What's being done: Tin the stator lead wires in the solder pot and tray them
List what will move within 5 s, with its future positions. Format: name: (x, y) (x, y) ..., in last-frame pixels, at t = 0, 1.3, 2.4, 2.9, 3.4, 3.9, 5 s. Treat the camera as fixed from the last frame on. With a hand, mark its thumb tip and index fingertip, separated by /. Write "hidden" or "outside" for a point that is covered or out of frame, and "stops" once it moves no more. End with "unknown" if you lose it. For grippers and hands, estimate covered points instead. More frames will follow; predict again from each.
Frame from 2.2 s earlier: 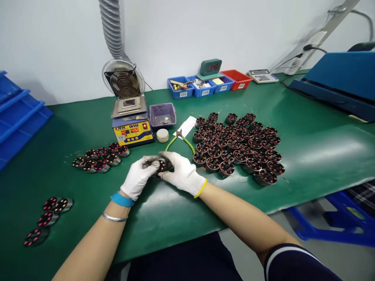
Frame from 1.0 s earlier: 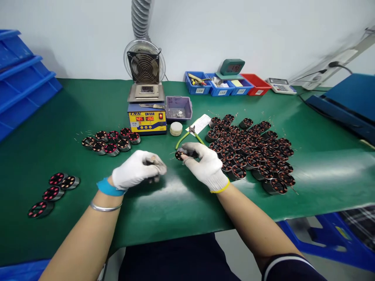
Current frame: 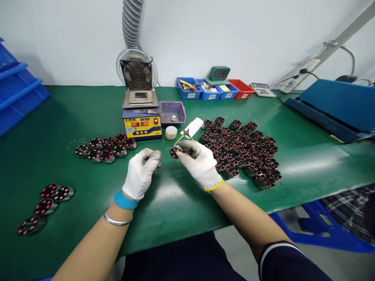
black stator with orange-dotted top: (176, 152) hidden (140, 87) (139, 80) (140, 84) (145, 130) (151, 85)
left hand: (146, 154)/(143, 160) (158, 157)/(156, 161) (147, 145)/(144, 141) (149, 147)/(146, 142) (144, 143)/(136, 135) (143, 144)/(121, 132) (150, 148)/(133, 133)

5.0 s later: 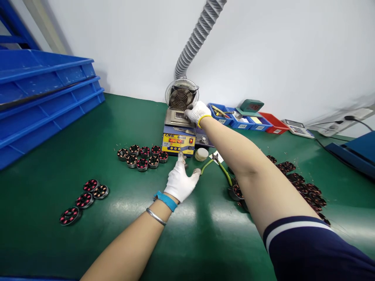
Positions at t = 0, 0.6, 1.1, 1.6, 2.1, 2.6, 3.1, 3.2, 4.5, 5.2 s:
black stator with orange-dotted top: (189, 110) (193, 107) (145, 130) outside hidden hidden hidden hidden hidden hidden
black stator with pink-dotted top: (70, 215) (70, 215) (70, 215) (70, 215) (70, 215) (133, 210) (212, 196) (209, 195) (219, 190) (218, 191)

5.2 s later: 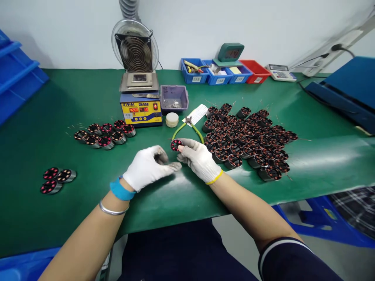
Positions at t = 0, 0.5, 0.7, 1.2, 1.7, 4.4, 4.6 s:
black stator with pink-dotted top: (176, 145) (173, 148) (174, 149) (173, 151) (158, 80) (150, 56) (150, 56)
left hand: (163, 166)/(148, 161) (133, 141)/(131, 144) (149, 153)/(146, 157) (148, 154)/(145, 160) (161, 161)/(155, 164) (158, 151)/(158, 145) (157, 151)/(157, 145)
right hand: (161, 146)/(161, 141) (156, 150)/(157, 141) (156, 152)/(156, 140) (156, 153)/(156, 142) (140, 86)/(138, 75) (125, 64)/(129, 63) unknown

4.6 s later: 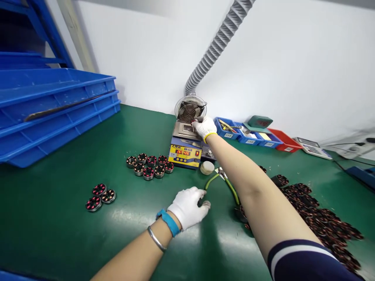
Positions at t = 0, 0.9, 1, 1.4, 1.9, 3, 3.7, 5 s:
black stator with pink-dotted top: (198, 119) (199, 121) (199, 124) (207, 193) (207, 202) (204, 205) (218, 167) (201, 128)
left hand: (190, 202)/(188, 194) (190, 200)/(188, 191) (188, 193)/(186, 184) (196, 198)/(188, 172) (199, 203)/(188, 186) (196, 205)/(185, 188) (191, 204)/(187, 188) (196, 202)/(189, 184)

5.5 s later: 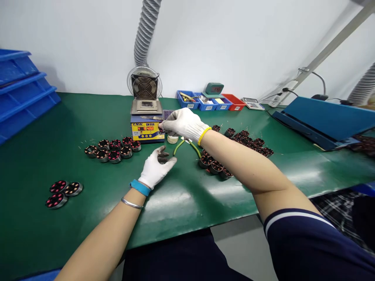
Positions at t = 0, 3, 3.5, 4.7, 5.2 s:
black stator with pink-dotted top: (56, 201) (56, 201) (72, 190) (170, 160) (173, 161)
right hand: (143, 124)/(149, 128) (147, 180)/(145, 174) (147, 180)/(143, 174) (155, 168)/(153, 157) (160, 165)/(155, 155)

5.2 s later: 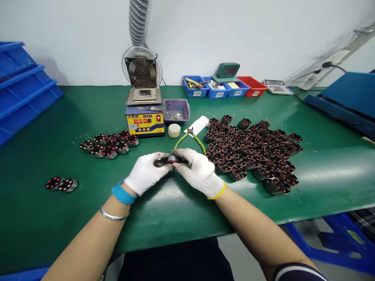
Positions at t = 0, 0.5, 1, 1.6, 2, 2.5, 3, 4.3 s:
black stator with pink-dotted top: (172, 160) (177, 157) (177, 157) (176, 160) (176, 158) (168, 106) (148, 75) (141, 128)
left hand: (159, 164)/(157, 159) (151, 171)/(152, 152) (147, 159)/(140, 158) (149, 161)/(147, 163) (154, 163)/(152, 166) (153, 169)/(150, 173) (155, 166)/(154, 170) (121, 137)/(122, 134)
right hand: (159, 163)/(154, 151) (160, 154)/(159, 148) (159, 156)/(160, 147) (156, 162)/(158, 150) (158, 160)/(159, 149) (147, 108)/(146, 99) (132, 88)/(129, 80) (121, 133)/(118, 130)

